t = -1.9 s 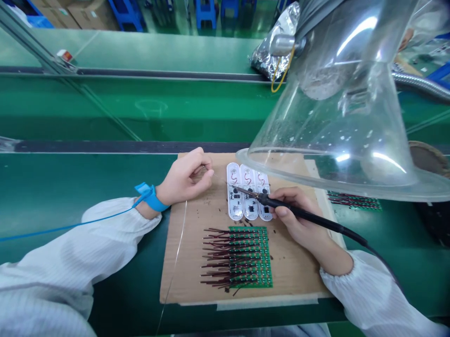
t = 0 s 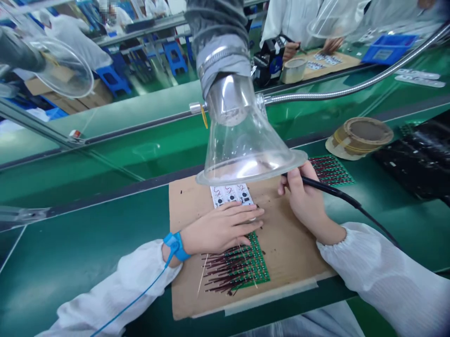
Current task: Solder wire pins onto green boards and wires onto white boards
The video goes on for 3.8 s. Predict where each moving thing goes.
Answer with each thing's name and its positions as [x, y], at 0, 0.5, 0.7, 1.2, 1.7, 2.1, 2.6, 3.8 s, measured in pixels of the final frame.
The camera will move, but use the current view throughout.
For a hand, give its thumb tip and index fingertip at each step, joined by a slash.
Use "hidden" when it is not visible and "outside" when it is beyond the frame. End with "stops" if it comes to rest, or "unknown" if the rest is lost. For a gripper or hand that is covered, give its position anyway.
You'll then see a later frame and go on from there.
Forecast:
black soldering iron: [302, 180] [316, 174] [314, 176] [302, 184] [292, 186] [321, 182] outside hidden
thin solder wire: [206, 260] hidden hidden hidden [185, 262] [184, 253] hidden [183, 254]
set of three white boards: [232, 197] [191, 139] [173, 142] stops
green board with red wires: [243, 262] [243, 262] [243, 262] [243, 262] [232, 235] [229, 233] [226, 235] [230, 226]
left hand: [252, 247]/[265, 227] [212, 165]/[222, 159] [203, 158]/[210, 156] [216, 204]/[213, 214] [231, 230]/[231, 217] [220, 214]/[223, 208] [220, 218]/[222, 211] [221, 207]/[215, 209]
right hand: [290, 167]/[284, 169] [302, 161]/[297, 161] [299, 163]/[293, 164] [280, 172]/[277, 177] [274, 179]/[268, 173] [308, 170]/[301, 171] outside unknown

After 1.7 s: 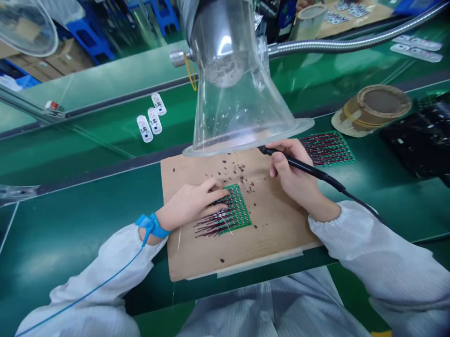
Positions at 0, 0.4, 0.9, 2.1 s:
black soldering iron: [292, 161] [324, 156] outside hidden
left hand: [225, 206]/[226, 194] [214, 191]/[218, 185] [215, 194]/[218, 188] [216, 184]/[210, 186]
right hand: [272, 154]/[267, 148] [312, 143]/[303, 145] outside unknown

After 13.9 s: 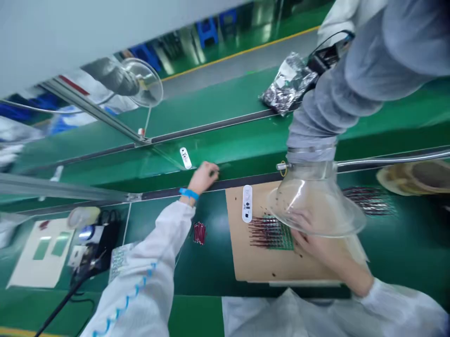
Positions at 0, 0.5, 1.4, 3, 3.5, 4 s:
black soldering iron: outside outside outside hidden hidden [371, 178]
green board with red wires: [276, 233] [274, 234] [278, 248] stops
white oval board: [247, 203] [247, 203] [268, 204] [282, 207] stops
white oval board: [186, 158] [190, 169] [265, 215] [273, 210] stops
left hand: [223, 182]/[221, 176] [189, 167]/[184, 168] [250, 204]/[256, 198] [262, 195]/[257, 195] [267, 196]/[259, 195] [263, 201]/[256, 201]
right hand: [285, 220]/[278, 211] [275, 226]/[269, 214] [274, 218]/[267, 205] unknown

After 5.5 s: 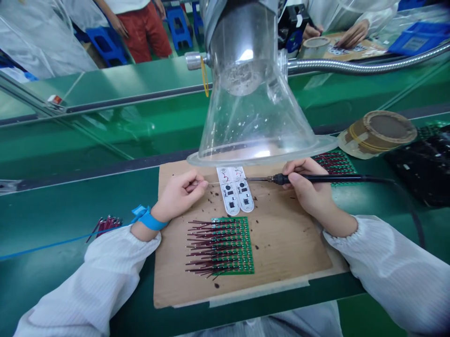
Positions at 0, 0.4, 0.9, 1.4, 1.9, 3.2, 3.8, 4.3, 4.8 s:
black soldering iron: [306, 179] [296, 182] [294, 183] [288, 187] [284, 188] [279, 190] [280, 190] [318, 167] [338, 160]
thin solder wire: [211, 183] [210, 183] [210, 183] [206, 185] [207, 186] [205, 186] [206, 186] [194, 188] [183, 190]
white oval board: [243, 189] [243, 189] [243, 189] [243, 189] [243, 189] [243, 189] [243, 189] [246, 187] [231, 174]
white oval board: [229, 191] [229, 191] [229, 191] [229, 191] [229, 191] [229, 191] [229, 191] [228, 185] [193, 144]
left hand: [206, 183]/[200, 189] [205, 183]/[200, 190] [204, 183]/[199, 190] [200, 184]/[195, 192] [200, 185]/[195, 193] [199, 185]/[194, 193] [200, 185]/[195, 191] [236, 226]/[249, 202] [218, 144]/[223, 138]
right hand: [286, 173]/[283, 175] [275, 178]/[275, 179] [274, 179]/[275, 179] [267, 183]/[268, 182] [263, 186]/[263, 183] [258, 189]/[257, 185] [262, 186]/[261, 184] [306, 150]/[296, 159] [326, 142]/[311, 151]

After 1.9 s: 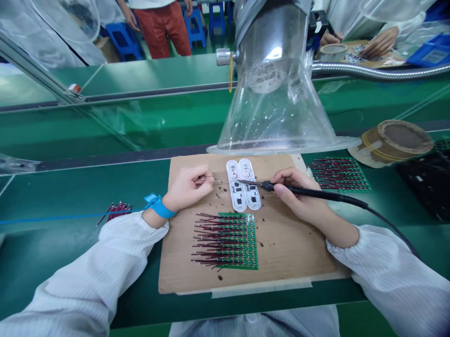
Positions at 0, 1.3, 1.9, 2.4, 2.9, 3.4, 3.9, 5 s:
black soldering iron: [294, 189] [289, 191] [290, 191] [330, 171] [351, 166] [317, 170] [251, 239] [258, 198]
thin solder wire: [217, 182] [215, 182] [216, 182] [204, 183] [193, 184] [144, 291] [107, 299] hidden
green board with red wires: [232, 241] [232, 241] [232, 241] [232, 241] [232, 241] [232, 241] [229, 241] [236, 202]
white oval board: [250, 184] [250, 184] [250, 184] [257, 186] [245, 170] [225, 144] [188, 96] [188, 96]
white oval board: [236, 186] [236, 186] [236, 186] [236, 183] [204, 141] [184, 115] stops
left hand: [210, 180]/[205, 188] [209, 180]/[204, 187] [210, 180]/[205, 186] [245, 221]/[257, 201] [231, 142]/[235, 137] [188, 197]/[187, 204] [124, 210]/[117, 208] [230, 184]/[226, 185]
right hand: [272, 186]/[272, 184] [267, 188]/[266, 185] [272, 186]/[270, 183] [319, 154]/[308, 162] [341, 147]/[323, 155] [302, 159]/[296, 156] [243, 279]/[229, 236] [246, 222]/[237, 185]

